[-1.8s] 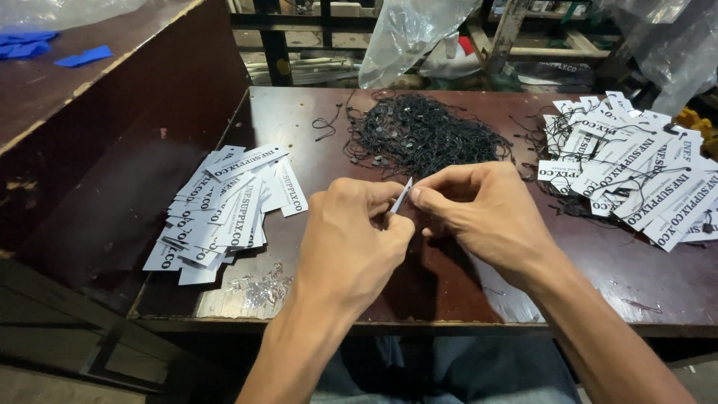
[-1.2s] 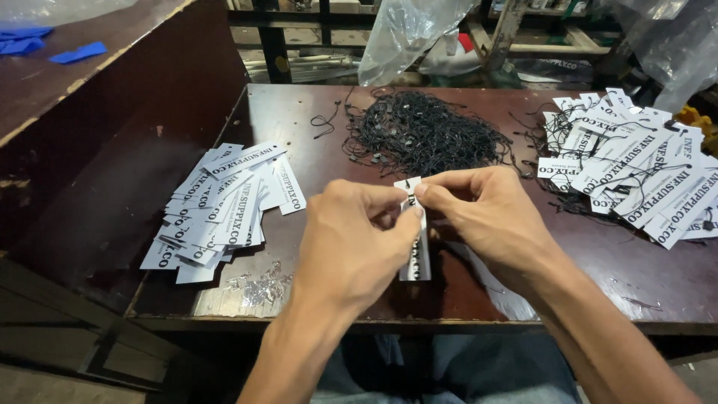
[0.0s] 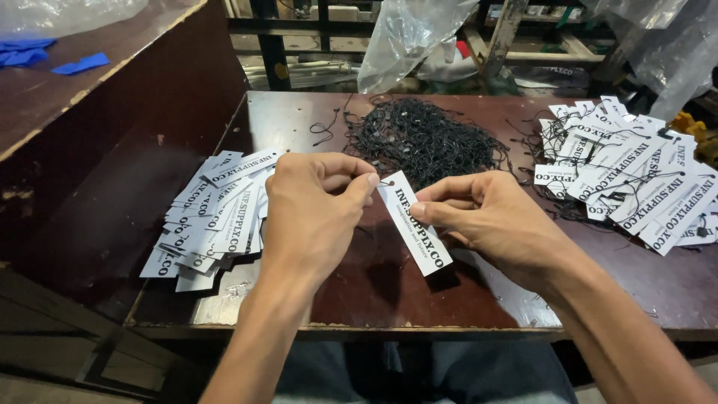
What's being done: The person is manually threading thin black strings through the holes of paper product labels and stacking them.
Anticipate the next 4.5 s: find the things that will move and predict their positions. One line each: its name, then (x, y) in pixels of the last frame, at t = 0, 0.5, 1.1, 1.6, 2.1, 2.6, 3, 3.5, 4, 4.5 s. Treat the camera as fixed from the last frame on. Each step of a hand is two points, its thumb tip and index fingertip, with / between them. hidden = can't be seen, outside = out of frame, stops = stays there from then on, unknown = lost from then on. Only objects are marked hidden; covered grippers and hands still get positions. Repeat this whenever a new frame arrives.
white printed paper label: (415, 223) (433, 193) (456, 159) (487, 140) (602, 135) (683, 150) (671, 154) stops
thin black string: (384, 183) (425, 171) (461, 139) (498, 121) (606, 133) (687, 142) (669, 144) hidden hidden hidden
thin black string: hidden hidden hidden hidden hidden hidden hidden hidden (414, 193) (397, 163)
left hand: (373, 174)/(384, 187) (373, 177)/(381, 184) (423, 235)/(428, 251) (438, 251)/(442, 268) (449, 255)/(445, 257) (445, 255)/(444, 258) (444, 254)/(441, 260) (433, 240)/(439, 256) (398, 187)/(400, 181) (375, 150)/(388, 163)
right hand: (407, 210)/(408, 219) (433, 183)/(432, 188) (461, 154)/(461, 156) (497, 140)/(493, 143) (613, 129)/(625, 133) (692, 140)/(696, 149) (680, 144)/(683, 152) (517, 167)/(524, 164) (416, 202)/(421, 190) (463, 181)/(457, 176)

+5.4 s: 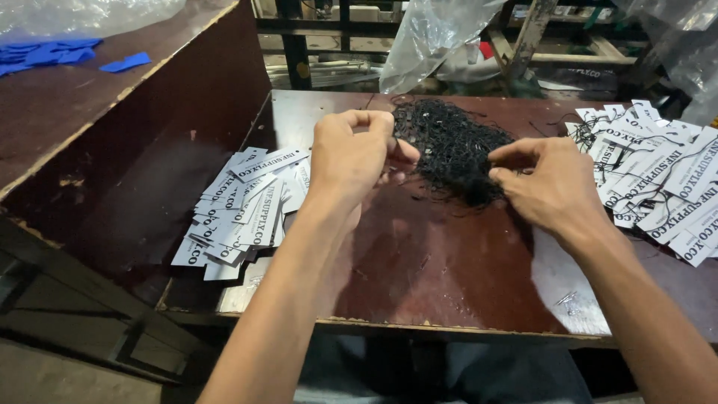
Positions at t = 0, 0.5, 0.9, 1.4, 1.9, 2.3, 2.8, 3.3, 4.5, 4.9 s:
white printed paper label: (271, 164) (271, 164) (271, 164) (271, 164) (271, 164) (271, 164) (271, 164) (271, 164) (322, 162) (390, 189)
thin black string: (395, 146) (385, 116) (399, 138) (467, 200) (480, 222) (470, 200) (505, 168) (530, 164) (490, 195) (459, 201)
left hand: (384, 127)/(399, 130) (361, 90)/(371, 96) (390, 108)/(391, 108) (463, 187)/(436, 150) (469, 223)/(459, 183) (471, 232)/(457, 194) (470, 259)/(462, 222) (432, 235)/(432, 222) (329, 161)/(318, 149) (409, 189)/(395, 179)
right hand: (491, 173)/(488, 163) (470, 185)/(463, 171) (471, 163)/(467, 158) (460, 175)/(442, 200) (468, 190)/(459, 228) (482, 176)/(473, 168) (519, 145)/(518, 139) (547, 126)/(548, 120) (496, 180)/(492, 172) (464, 200)/(467, 187)

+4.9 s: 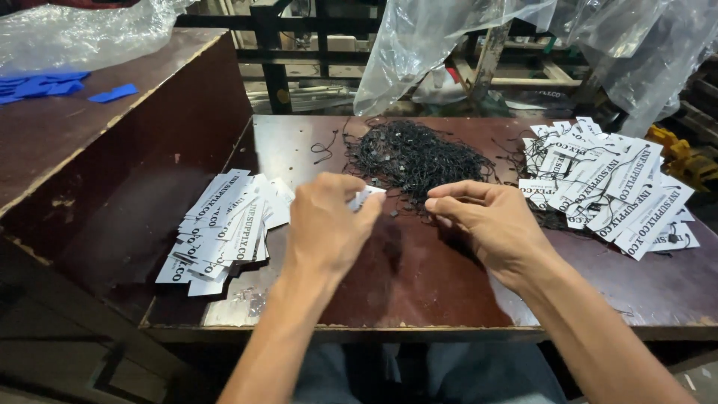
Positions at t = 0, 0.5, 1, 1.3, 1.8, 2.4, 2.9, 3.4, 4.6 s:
white printed paper label: (363, 200) (404, 207) (407, 230) (405, 231) (414, 229) (415, 232) (409, 221) (407, 219) (433, 174)
thin black string: (426, 209) (429, 202) (428, 198) (424, 198) (412, 190) (412, 202) (400, 190) (399, 183) (439, 147)
left hand: (380, 199)/(369, 192) (434, 200)/(415, 191) (427, 202)/(412, 195) (424, 206)/(409, 196) (412, 196)/(406, 172) (402, 202)/(413, 190) (394, 193)/(407, 186) (388, 194)/(403, 191) (409, 240)/(415, 236)
right hand: (430, 208)/(433, 196) (418, 209)/(426, 192) (428, 203)/(430, 188) (423, 203)/(427, 191) (413, 200)/(423, 185) (413, 206)/(416, 192) (407, 215)/(404, 211) (410, 212)/(408, 209) (451, 166)/(446, 166)

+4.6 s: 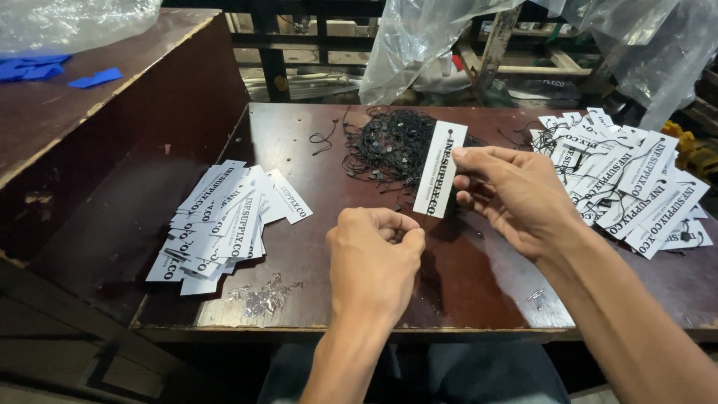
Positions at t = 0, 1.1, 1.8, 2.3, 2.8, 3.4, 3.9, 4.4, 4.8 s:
white printed paper label: (440, 168) (472, 154) (556, 141) (632, 147) (626, 150) (604, 164) stops
thin black string: (448, 139) (483, 122) (581, 133) (630, 139) (626, 144) (583, 143) (583, 143) hidden hidden
left hand: (413, 239)/(419, 233) (407, 276)/(427, 276) (414, 273)/(425, 268) (417, 273)/(425, 267) (396, 241)/(407, 241) (372, 196)/(375, 210) (381, 194)/(388, 196) (411, 156)/(422, 163) (429, 154)/(427, 157)
right hand: (458, 159)/(453, 159) (489, 142)/(489, 141) (579, 135)/(581, 137) (646, 128)/(656, 135) (643, 135)/(649, 141) (457, 161)/(466, 171) (452, 179)/(451, 178) (440, 151)/(438, 147) (420, 179)/(414, 169)

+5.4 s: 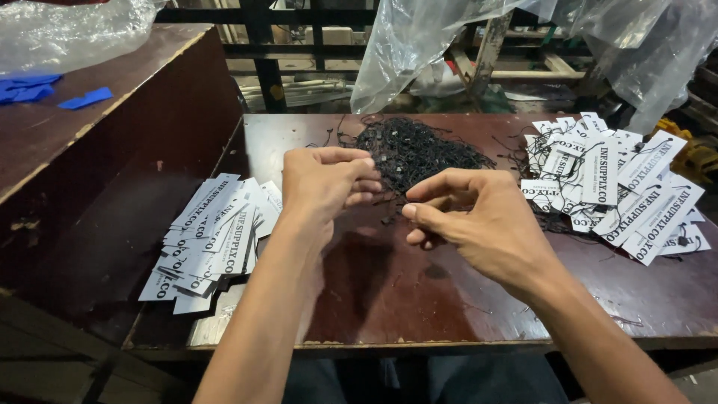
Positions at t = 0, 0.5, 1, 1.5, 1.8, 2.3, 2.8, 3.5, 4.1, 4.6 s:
left hand: (373, 163)/(375, 161) (357, 165)/(360, 180) (400, 204)/(396, 178) (387, 196)/(377, 176) (380, 202)/(376, 181) (354, 174)/(348, 161) (354, 169)/(349, 153) (342, 173)/(336, 159) (325, 204)/(330, 191) (386, 215)/(383, 217)
right hand: (402, 210)/(400, 208) (402, 224)/(390, 217) (382, 264)/(381, 256) (408, 211)/(401, 192) (414, 204)/(418, 170) (446, 192)/(431, 174) (440, 176)/(430, 171) (429, 182)/(424, 184) (447, 172)/(442, 175) (426, 182)/(421, 180)

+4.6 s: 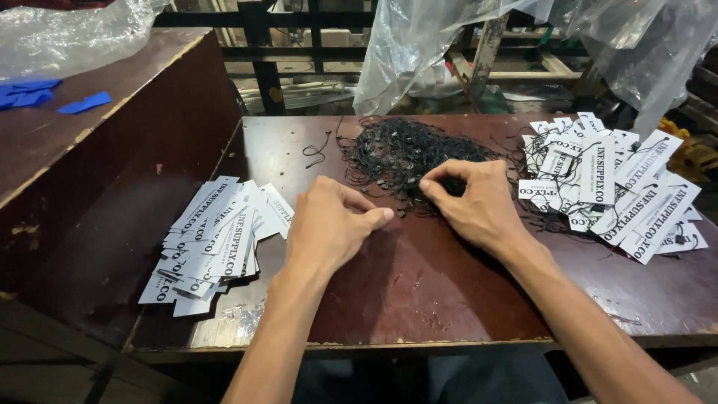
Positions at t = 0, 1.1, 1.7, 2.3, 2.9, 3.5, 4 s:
thin black string: hidden hidden hidden hidden (383, 188) (360, 176) (359, 188)
left hand: (383, 217)/(381, 218) (385, 155)/(387, 160) (397, 176)/(381, 162) (403, 210)/(396, 180) (385, 189)/(372, 162) (369, 175)/(352, 153) (367, 182)/(357, 164)
right hand: (423, 183)/(419, 181) (416, 191)/(417, 187) (418, 185)/(418, 177) (421, 196)/(413, 170) (423, 198)/(422, 172) (379, 182)/(361, 204) (376, 194)/(373, 201)

